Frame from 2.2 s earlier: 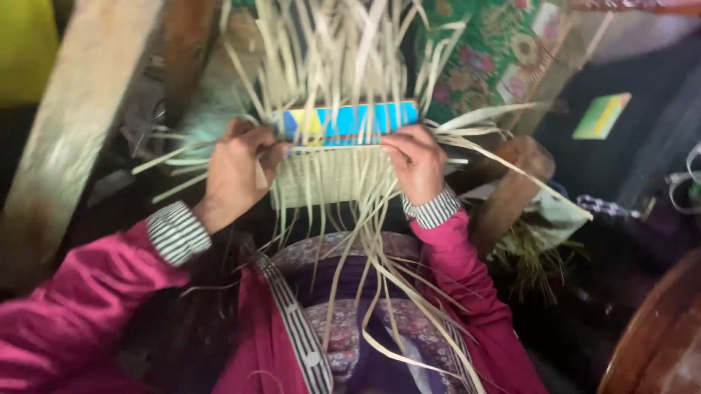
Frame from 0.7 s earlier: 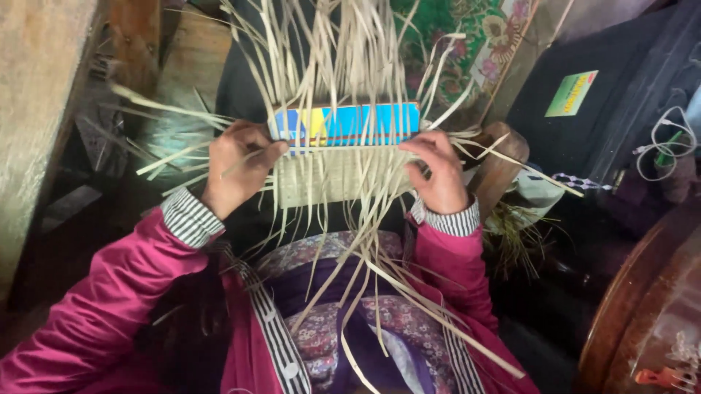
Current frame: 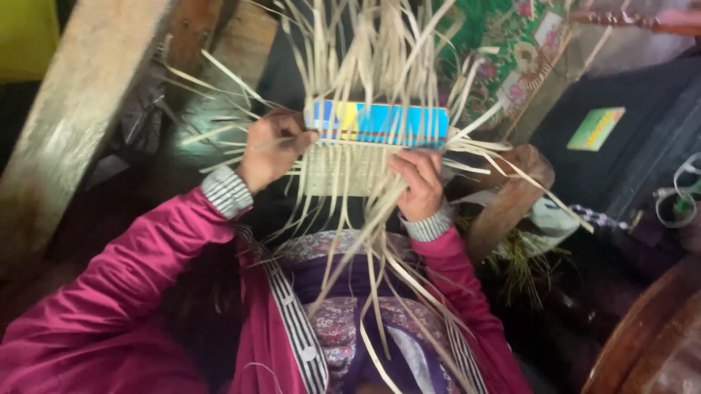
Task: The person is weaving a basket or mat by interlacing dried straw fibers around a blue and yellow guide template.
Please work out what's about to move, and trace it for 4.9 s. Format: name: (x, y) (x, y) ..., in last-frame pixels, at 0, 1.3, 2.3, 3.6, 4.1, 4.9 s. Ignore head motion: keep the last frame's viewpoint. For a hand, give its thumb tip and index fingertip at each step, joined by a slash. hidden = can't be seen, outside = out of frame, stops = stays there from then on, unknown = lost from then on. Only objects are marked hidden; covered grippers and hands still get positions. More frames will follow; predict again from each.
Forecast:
left hand: (314, 132)/(304, 141) (291, 133)/(289, 139) (330, 138)/(335, 134) (336, 144)/(332, 155) (327, 144)/(323, 156) (296, 144)/(297, 149)
right hand: (386, 169)/(389, 161) (320, 136)/(319, 136) (359, 138)/(354, 139) (367, 144)/(358, 136) (357, 147)/(352, 138) (362, 150)/(351, 146)

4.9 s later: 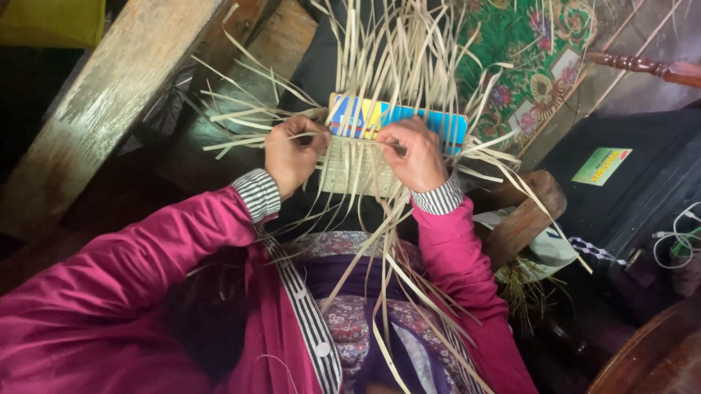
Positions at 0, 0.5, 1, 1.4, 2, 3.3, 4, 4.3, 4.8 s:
right hand: (386, 149)/(377, 143) (372, 142)/(374, 141) (377, 138)/(378, 134) (346, 147)/(336, 145) (344, 147)/(334, 147) (334, 134)/(322, 142) (360, 98)/(363, 95) (341, 106)/(349, 92) (336, 115)/(339, 114)

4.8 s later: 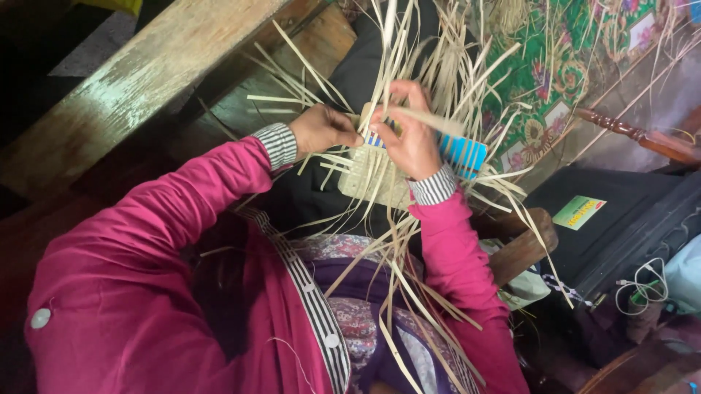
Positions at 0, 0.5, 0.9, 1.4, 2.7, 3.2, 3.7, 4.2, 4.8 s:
left hand: (363, 142)/(356, 141) (361, 142)/(361, 142) (360, 137)/(353, 140) (365, 143)/(359, 142) (366, 142)/(356, 143) (371, 143)/(356, 145) (374, 144)/(348, 142) (381, 149)/(358, 152) (375, 136)/(352, 147)
right hand: (372, 121)/(376, 121) (377, 120)/(386, 126) (345, 176)/(348, 180) (371, 174)/(378, 154) (351, 182)/(350, 186) (376, 160)/(371, 161) (404, 76)/(401, 72) (382, 135)/(383, 125) (363, 187)/(362, 191)

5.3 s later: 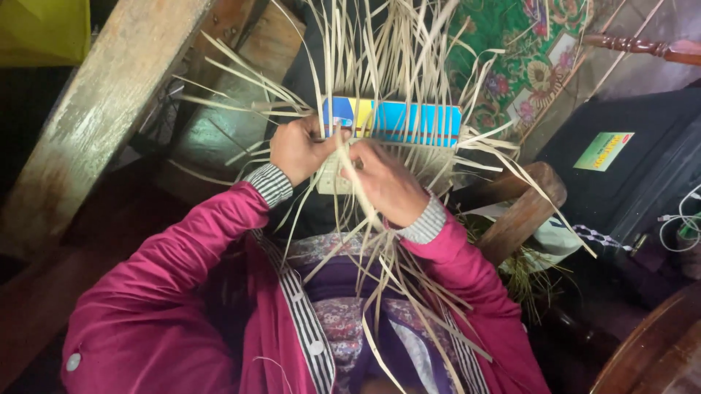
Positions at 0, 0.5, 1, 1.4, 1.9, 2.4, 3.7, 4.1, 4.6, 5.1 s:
left hand: (349, 133)/(325, 144) (349, 141)/(319, 145) (346, 143)/(328, 142) (347, 138)/(328, 142) (347, 138)/(329, 144) (355, 137)/(326, 140) (358, 140)/(315, 124) (356, 137)/(319, 121) (366, 143)/(316, 123) (366, 146)/(315, 125)
right hand: (351, 175)/(351, 172) (349, 155)/(340, 159) (344, 85)/(349, 79) (345, 114)/(358, 106) (347, 120)/(356, 128) (354, 155)/(341, 151) (350, 137)/(357, 131) (360, 116)/(359, 126) (375, 159)/(357, 150) (363, 157)/(354, 161)

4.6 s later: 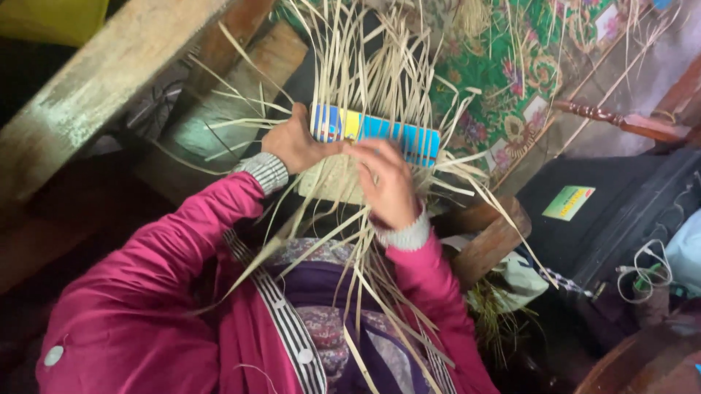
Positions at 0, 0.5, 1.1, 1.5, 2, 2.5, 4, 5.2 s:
right hand: (360, 162)/(344, 151) (349, 162)/(340, 164) (357, 131)/(358, 131) (347, 98)/(354, 91) (351, 111)/(358, 106) (361, 117)/(359, 105) (354, 175)/(347, 164) (359, 143)/(363, 135)

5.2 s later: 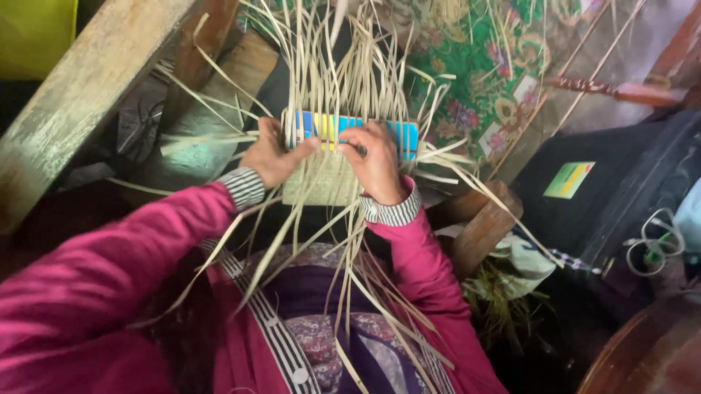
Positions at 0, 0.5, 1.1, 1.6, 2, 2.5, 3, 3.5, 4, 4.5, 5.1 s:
left hand: (324, 140)/(284, 129) (334, 149)/(324, 146) (321, 159)/(318, 158) (317, 165)/(331, 155) (319, 166)/(336, 155) (314, 164)/(334, 156) (320, 162)/(326, 159) (311, 178)/(337, 153) (317, 164)/(329, 161) (338, 163)/(340, 161) (332, 164)/(342, 155)
right hand: (338, 146)/(341, 138) (340, 148)/(345, 140) (340, 120)/(343, 106) (335, 135)/(338, 131) (332, 196)/(321, 195) (340, 187)/(328, 191) (348, 151)/(343, 152) (351, 104)/(343, 95) (335, 117)/(345, 120) (354, 151)/(345, 157) (351, 117)/(354, 116)

